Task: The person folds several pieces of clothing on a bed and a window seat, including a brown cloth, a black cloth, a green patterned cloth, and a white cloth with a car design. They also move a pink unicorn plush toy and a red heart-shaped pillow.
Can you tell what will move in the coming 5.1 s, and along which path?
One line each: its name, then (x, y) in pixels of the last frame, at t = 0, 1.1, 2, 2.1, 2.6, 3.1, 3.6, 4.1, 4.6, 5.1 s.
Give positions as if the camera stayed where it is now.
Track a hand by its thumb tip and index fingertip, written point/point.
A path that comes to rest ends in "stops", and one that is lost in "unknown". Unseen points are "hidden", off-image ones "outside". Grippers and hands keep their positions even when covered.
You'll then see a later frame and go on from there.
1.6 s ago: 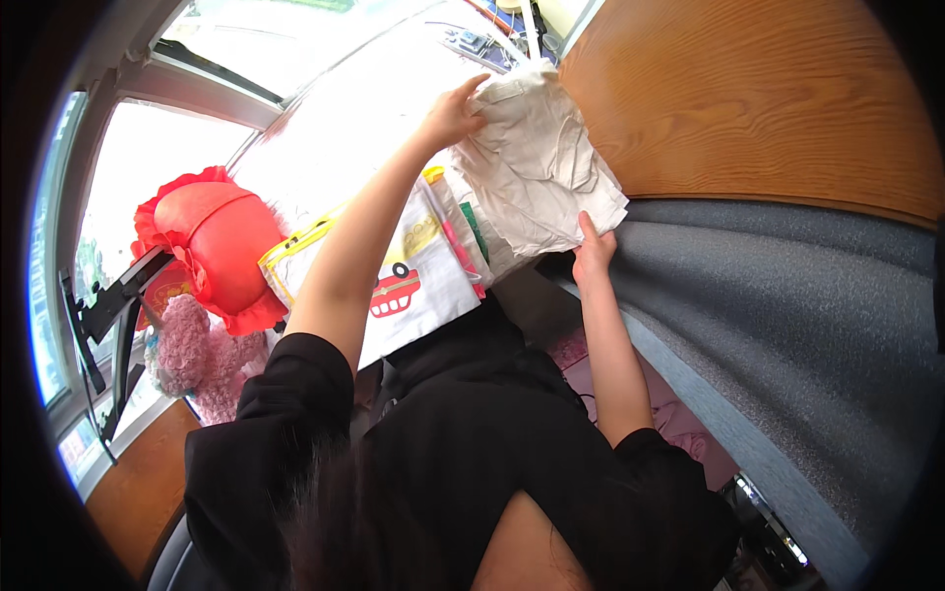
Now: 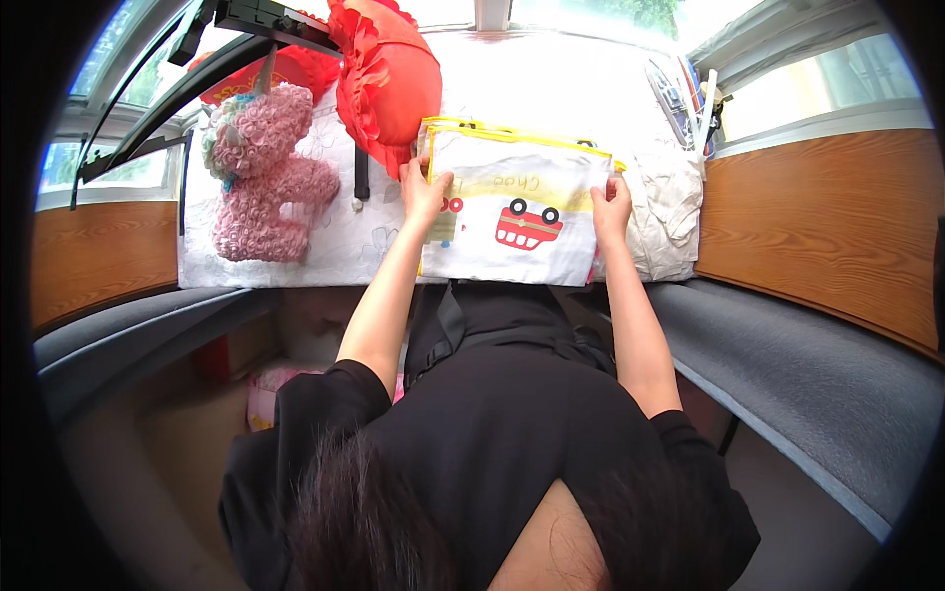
white cloth with red bus print: (517, 204) (513, 206) (556, 221) (563, 226) (693, 218) (655, 217) (666, 214) stops
white top with pink and blue patches: (524, 213) (524, 213) (524, 213) (524, 213) (524, 213) (524, 213) (524, 213) (516, 216) (509, 215) (524, 234)
left hand: (448, 175)/(431, 162) (437, 227)/(413, 207) (486, 213)/(464, 193) (492, 213)/(475, 196) (678, 142)/(681, 134) (617, 219)/(633, 212) (556, 242)/(573, 227) (449, 239)/(409, 221) (429, 255)/(416, 255) (421, 183)/(416, 182)
right hand: (593, 191)/(603, 187) (573, 212)/(575, 195) (612, 241)/(611, 229) (617, 254)/(615, 242) (698, 282)/(700, 269) (651, 272)/(657, 274) (620, 237)/(634, 217) (579, 235)/(604, 227) (561, 232)/(570, 223) (612, 266)/(611, 237)

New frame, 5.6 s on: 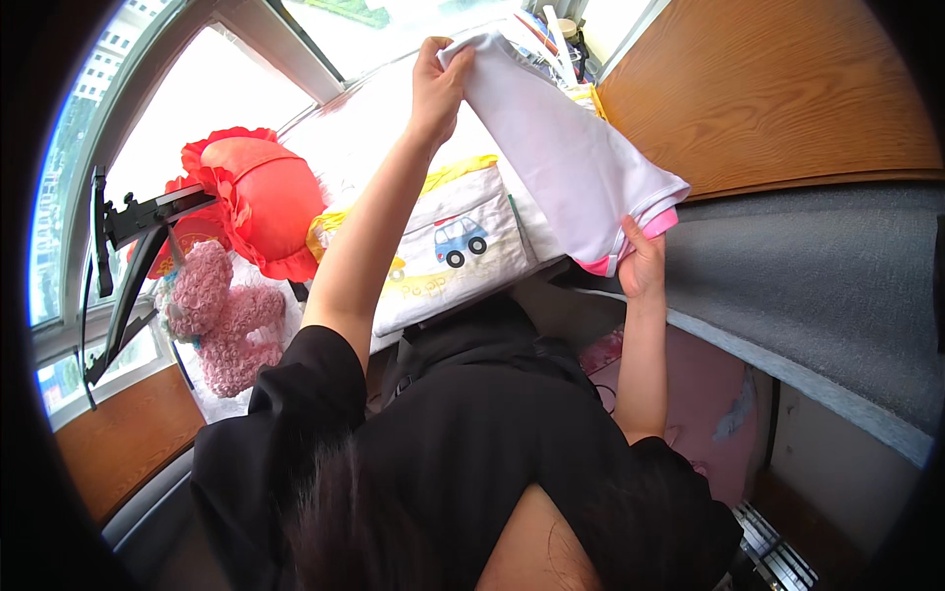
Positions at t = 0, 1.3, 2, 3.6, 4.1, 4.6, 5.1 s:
white car-print pillow with yellow trim: (436, 244) (427, 241) (425, 241) (564, 158) (572, 171) (563, 175) (535, 109)
left hand: (469, 53)/(463, 54) (384, 296)/(356, 274) (377, 270)/(356, 262) (488, 74)/(492, 62) (518, 185)/(499, 180) (527, 226)/(520, 233) (431, 252)/(420, 238)
right hand: (622, 218)/(636, 191) (502, 222)/(518, 207) (489, 197)/(495, 188) (620, 263)/(632, 243) (591, 247)/(591, 228) (562, 207)/(570, 178) (547, 213)/(562, 191)

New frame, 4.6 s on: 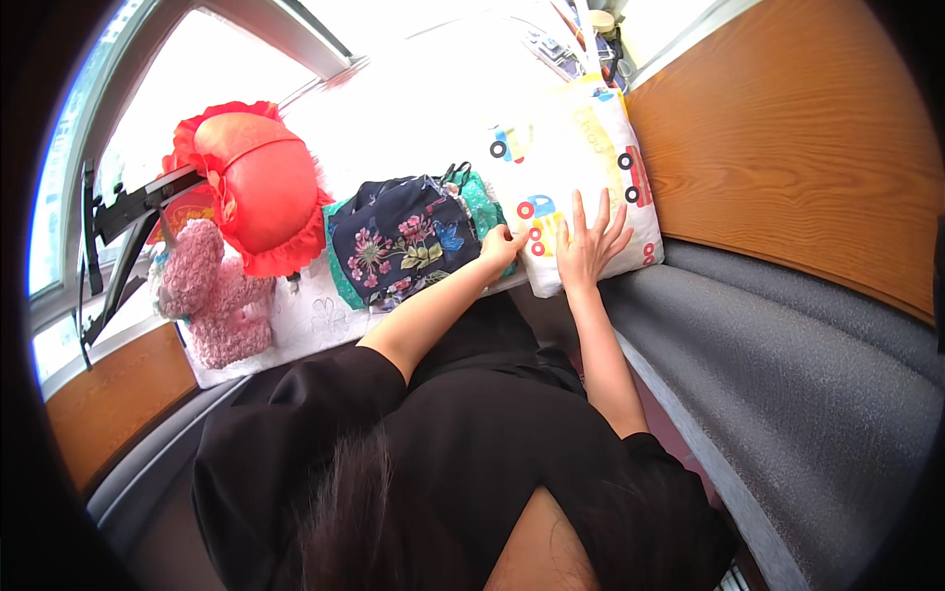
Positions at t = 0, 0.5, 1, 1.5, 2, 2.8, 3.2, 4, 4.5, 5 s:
white car-print pillow with yellow trim: (573, 185) (489, 165) stops
navy floral cloth: (402, 239) (402, 239) (402, 243) (454, 272) (589, 194) (578, 194) (578, 194) (578, 194) hidden hidden
green patterned cloth: (477, 210) (477, 210) (477, 210) (477, 210) (477, 210) (477, 210) (415, 238) (458, 245) (585, 194) (565, 197)
left hand: (527, 232)/(519, 237) (420, 253)/(410, 237) (388, 260)/(379, 248) (416, 299)/(428, 280) (545, 143)/(544, 106) (423, 260)/(414, 230) (378, 264)/(351, 255) (401, 251)/(399, 227) (557, 185)/(561, 135) (570, 213)/(568, 165)
right hand: (564, 224)/(577, 195) (548, 226)/(568, 205) (455, 239)/(489, 203) (495, 242)/(481, 229) (600, 235)/(600, 222) (573, 179)/(586, 154) (470, 231)/(497, 189) (510, 277)/(513, 252) (613, 260)/(649, 258) (573, 179)/(584, 154)

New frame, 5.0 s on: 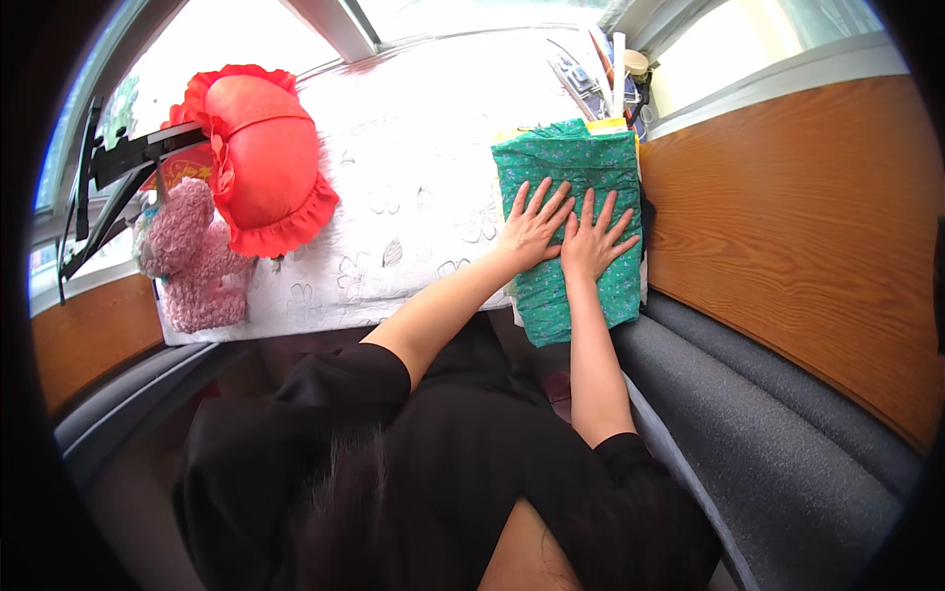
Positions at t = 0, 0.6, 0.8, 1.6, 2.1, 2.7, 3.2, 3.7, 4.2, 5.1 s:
pink rose unicorn toy: (192, 259) (192, 259) (192, 259) (199, 270) (237, 310) (401, 143) (505, 50) (519, 60) (479, 61) (479, 61)
red heart-shaped ruffled pillow: (263, 158) (263, 158) (263, 158) (263, 158) (263, 158) (263, 158) (263, 158) (263, 158) (259, 154) (347, 270)
left hand: (564, 247)/(573, 199) (330, 267)/(314, 250) (278, 299)/(260, 302) (196, 336)/(211, 314) (199, 357)/(214, 333) (264, 226)/(282, 200) (410, 68)/(404, 66) (426, 129)/(402, 106) (296, 222)/(253, 231) (305, 270)/(280, 251)
right hand: (574, 214)/(590, 191) (543, 194)/(562, 174) (315, 216)/(306, 196) (159, 214)/(167, 197) (249, 319)/(245, 301) (616, 124)/(613, 108) (631, 21)/(634, 24) (627, 23)/(635, 35) (366, 163)/(373, 135) (424, 213)/(433, 198)

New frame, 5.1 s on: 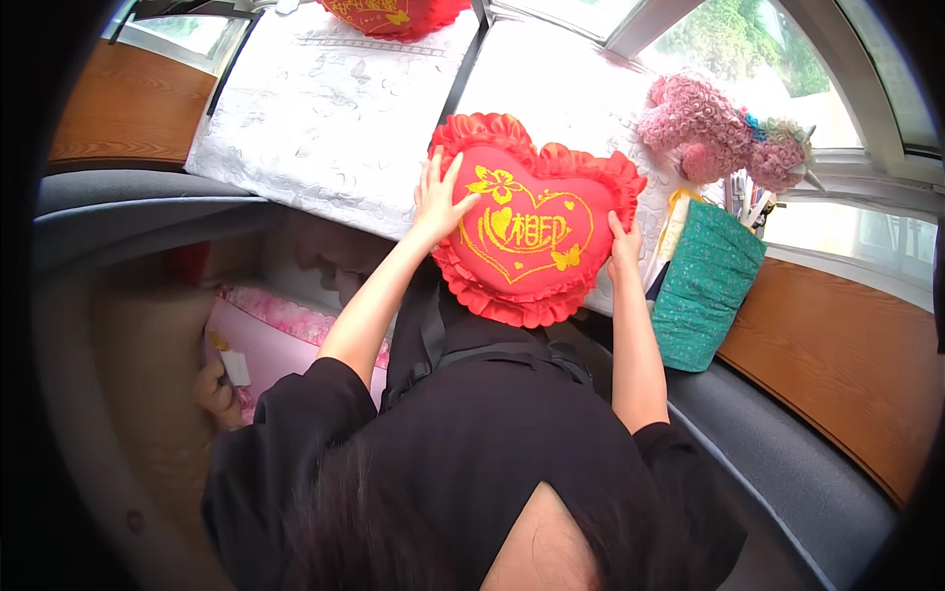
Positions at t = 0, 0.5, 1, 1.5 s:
red heart-shaped ruffled pillow: (529, 219) (528, 223) (529, 230) (545, 232)
left hand: (482, 191)/(464, 154) (523, 164)/(521, 134) (538, 201)/(551, 162) (528, 243)/(536, 238)
right hand: (616, 214)/(623, 206) (555, 182)/(570, 161) (570, 192)/(579, 192) (569, 266)/(576, 264)

